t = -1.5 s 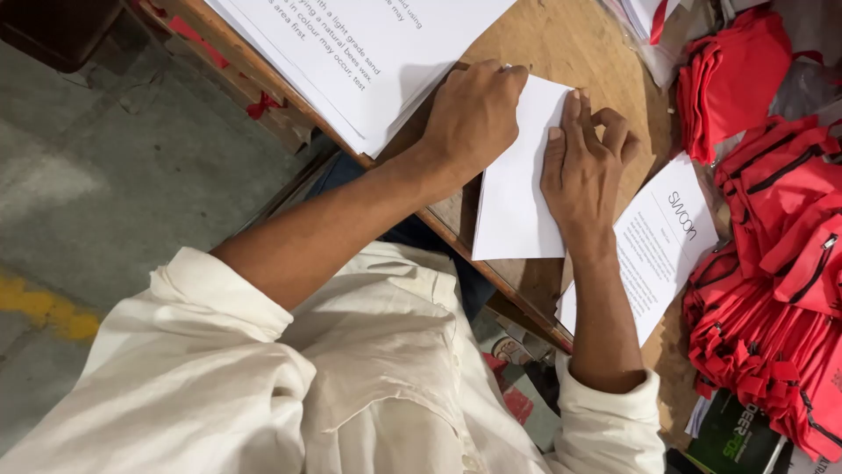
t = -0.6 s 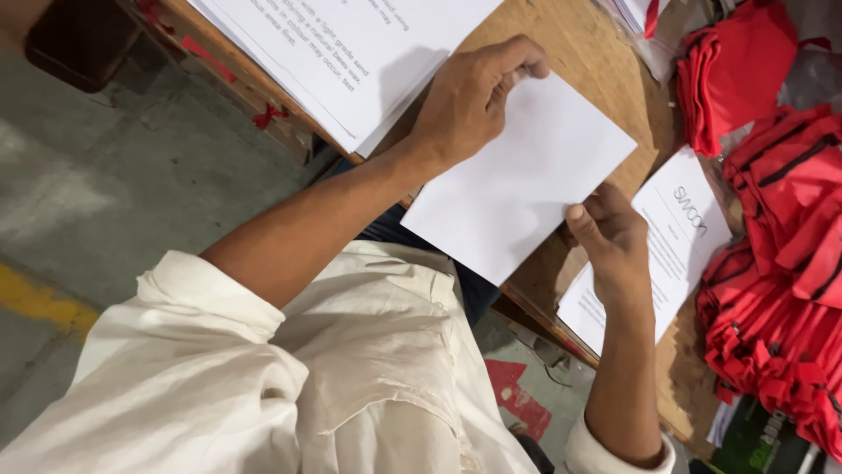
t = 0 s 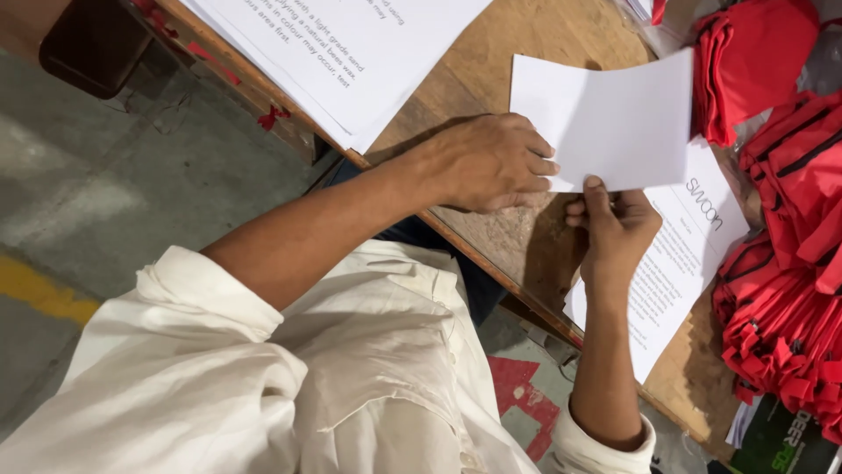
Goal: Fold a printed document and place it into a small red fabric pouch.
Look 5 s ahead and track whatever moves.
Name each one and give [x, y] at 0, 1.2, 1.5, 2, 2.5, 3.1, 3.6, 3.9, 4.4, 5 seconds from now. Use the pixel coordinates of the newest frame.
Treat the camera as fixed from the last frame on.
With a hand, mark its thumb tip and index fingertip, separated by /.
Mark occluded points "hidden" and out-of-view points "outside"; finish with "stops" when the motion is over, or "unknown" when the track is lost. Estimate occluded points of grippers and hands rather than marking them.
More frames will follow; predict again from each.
folded white document: [599, 125] [542, 120] [544, 122] [539, 124] [541, 124] [537, 117] [534, 123] [533, 119] [543, 119] [518, 185]
left hand: [531, 212]/[542, 197] [495, 143]/[514, 119] [517, 160]/[521, 127] [513, 168]/[570, 151] [498, 179]/[560, 162] [496, 175]/[533, 159] [500, 175]/[527, 166] [497, 174]/[529, 163] [495, 163]/[573, 139] [513, 148]/[503, 148]
right hand: [592, 180]/[587, 180] [552, 200]/[536, 154] [552, 200]/[537, 154] [571, 227]/[573, 194] [566, 231]/[571, 202] [565, 196]/[569, 147] [581, 118]/[573, 78] [575, 228]/[563, 184] [556, 177]/[560, 193] [738, 60]/[738, 55]

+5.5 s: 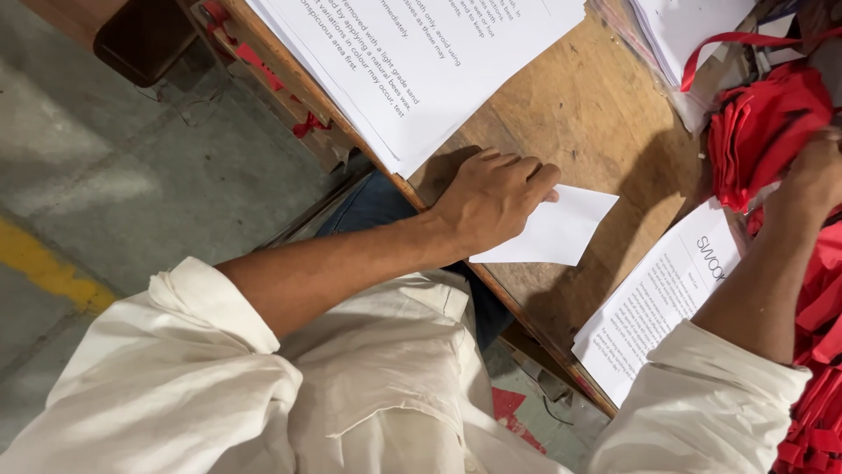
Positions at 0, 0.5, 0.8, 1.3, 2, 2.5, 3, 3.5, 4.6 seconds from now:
folded white document: [550, 225] [549, 231] [563, 211] [733, 229] [720, 198] [693, 176] [684, 168] [603, 282] [578, 276]
red HARDWARE pouch: hidden [770, 82] [609, 149] [609, 149] [600, 153] [593, 144] [591, 144] [583, 149] [583, 153]
left hand: [546, 192]/[539, 186] [548, 194]/[533, 194] [550, 180]/[536, 175] [653, 211]/[648, 196] [592, 233]/[602, 221] [597, 235]/[599, 199] [552, 205]/[565, 184] [562, 198]/[557, 205] [582, 207]/[582, 210]
right hand: [809, 136]/[796, 140] [830, 144]/[817, 115] [588, 253]/[584, 239] [670, 262]/[691, 242] [677, 220]/[696, 203] [635, 208]/[670, 193] [634, 207]/[675, 188] [603, 324]/[631, 301] [594, 304]/[616, 284]

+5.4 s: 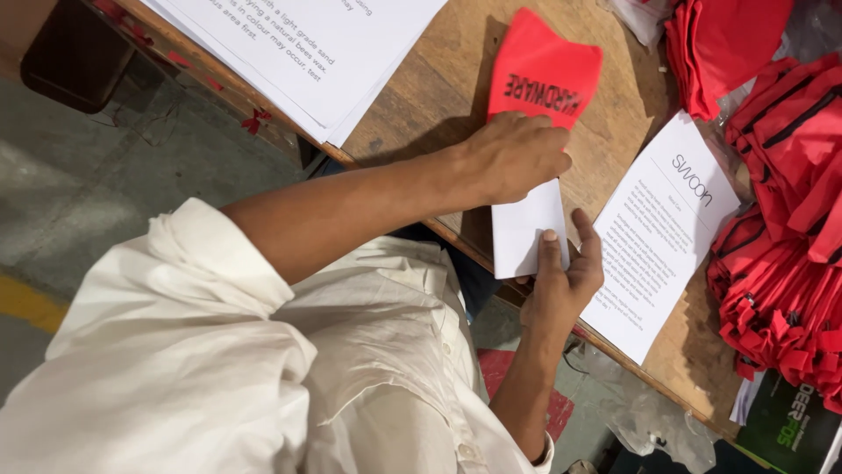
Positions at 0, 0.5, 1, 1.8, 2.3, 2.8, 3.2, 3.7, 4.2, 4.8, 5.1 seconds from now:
folded white document: [529, 221] [534, 224] [555, 211] [575, 225] [576, 226] hidden hidden hidden hidden hidden hidden
red HARDWARE pouch: [542, 92] [544, 102] [558, 101] [573, 143] [564, 159] [567, 159] [610, 163] hidden hidden hidden hidden
left hand: [554, 167]/[555, 166] [530, 184]/[525, 177] [541, 179]/[537, 172] [563, 211]/[555, 206] [554, 222]/[555, 214] [551, 223]/[550, 207] [534, 228]/[523, 214] [533, 225]/[518, 212] [531, 220]/[520, 209] stops
right hand: [550, 234]/[578, 213] [545, 252]/[550, 241] [562, 247]/[564, 240] [560, 233]/[566, 232] [545, 224]/[565, 210] [552, 218]/[547, 216] [621, 224]/[631, 223] [759, 230]/[737, 234] [550, 305]/[588, 247] [555, 311]/[568, 265] [557, 305]/[570, 263]

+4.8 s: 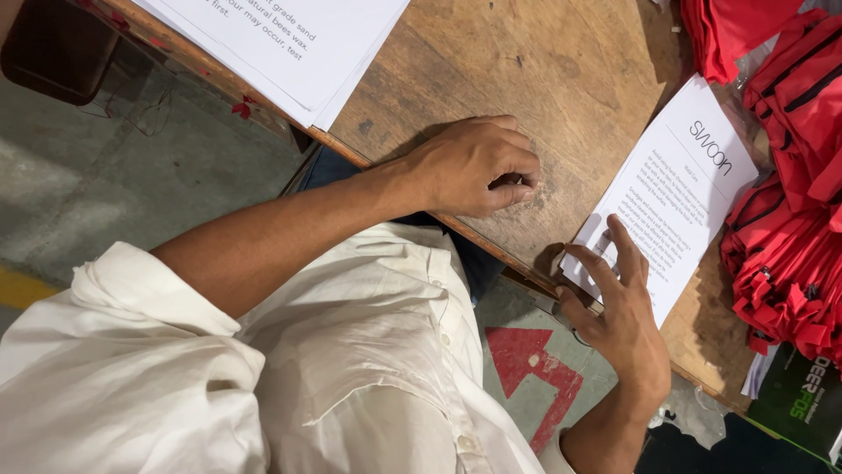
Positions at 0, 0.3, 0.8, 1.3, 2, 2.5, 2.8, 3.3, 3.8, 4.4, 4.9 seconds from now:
Swoon metal care sheet: [660, 200] [660, 200] [660, 200] [657, 202] [655, 201] [647, 200] [647, 199] [641, 201] [640, 199] [640, 200] [659, 211]
Swoon wood care sheet: [283, 29] [283, 29] [283, 29] [283, 29] [283, 29] [283, 29] [283, 29] [283, 29] outside outside [416, 27]
left hand: [529, 200]/[518, 191] [528, 200]/[516, 191] [526, 199]/[514, 190] [525, 197]/[516, 190] [366, 85]/outside [316, 134]/[319, 26] [314, 134]/[321, 48] [313, 118]/[325, 60] [307, 115]/[316, 63] [309, 55]/[308, 19] [520, 177]/[525, 162]
right hand: [557, 296]/[570, 247] [559, 289]/[572, 245] [567, 276]/[580, 231] [615, 272]/[632, 242] [636, 263]/[638, 257] [639, 260]/[638, 253] [639, 259]/[638, 254] [638, 259]/[637, 253] [639, 258]/[636, 254] [638, 259]/[635, 257] [702, 247]/[691, 237]

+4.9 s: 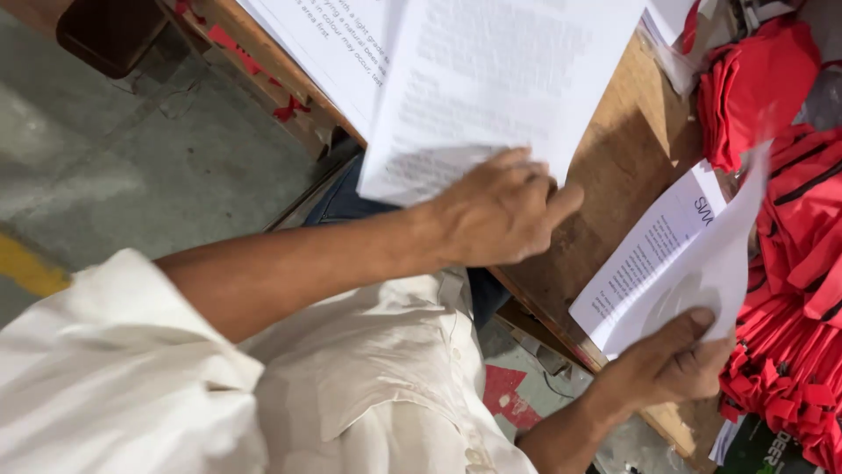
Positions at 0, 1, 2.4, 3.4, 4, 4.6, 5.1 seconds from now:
Swoon metal care sheet: [704, 270] [583, 161] [574, 166] [542, 184] [533, 183] [630, 126] [720, 188]
Swoon wood care sheet: [500, 72] [508, 130] [525, 111] hidden hidden hidden hidden
left hand: [548, 218]/[555, 205] [455, 187]/[475, 129] [457, 174]/[471, 113] [495, 165]/[511, 82] [500, 156]/[502, 100] [559, 161]/[552, 110] [582, 107]/outside
right hand: [705, 309]/[694, 299] [517, 206]/[527, 174] [504, 282]/[511, 180] [546, 290]/[602, 255] [532, 249]/[589, 238] [609, 283]/[650, 263] [694, 278]/[745, 269]

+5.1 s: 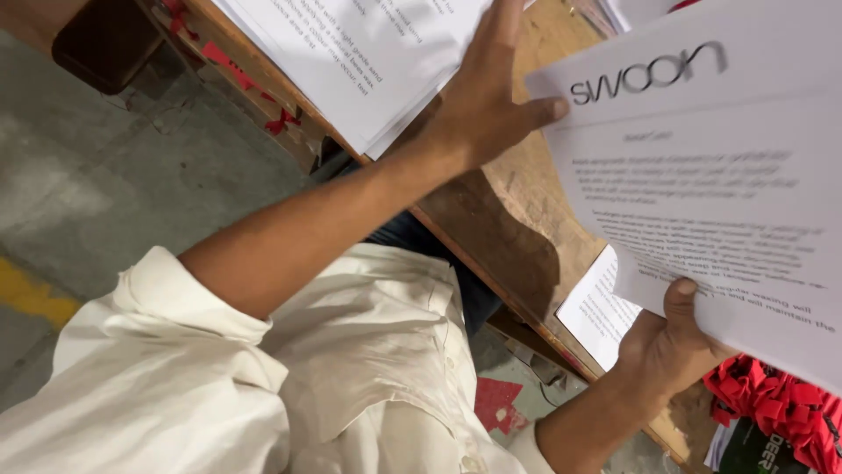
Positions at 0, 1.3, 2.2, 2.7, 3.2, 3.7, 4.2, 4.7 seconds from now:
Swoon metal care sheet: [704, 184] [604, 187] [553, 159] [555, 150] [552, 144] [557, 163] hidden hidden
Swoon assembly instruction sheet: hidden [629, 16] [629, 16] outside outside [583, 147] [572, 146] [569, 148]
left hand: [564, 110]/outside [515, 137]/[487, 74] [484, 211]/[504, 155] [478, 203]/[506, 147] [482, 192]/[503, 132] [505, 169]/[494, 98] stops
right hand: [682, 275]/[732, 264] [594, 270]/[594, 253] [616, 1]/outside outside [719, 92]/[706, 101] [571, 289]/[559, 262] [562, 282]/[546, 260] [555, 285]/[540, 260]

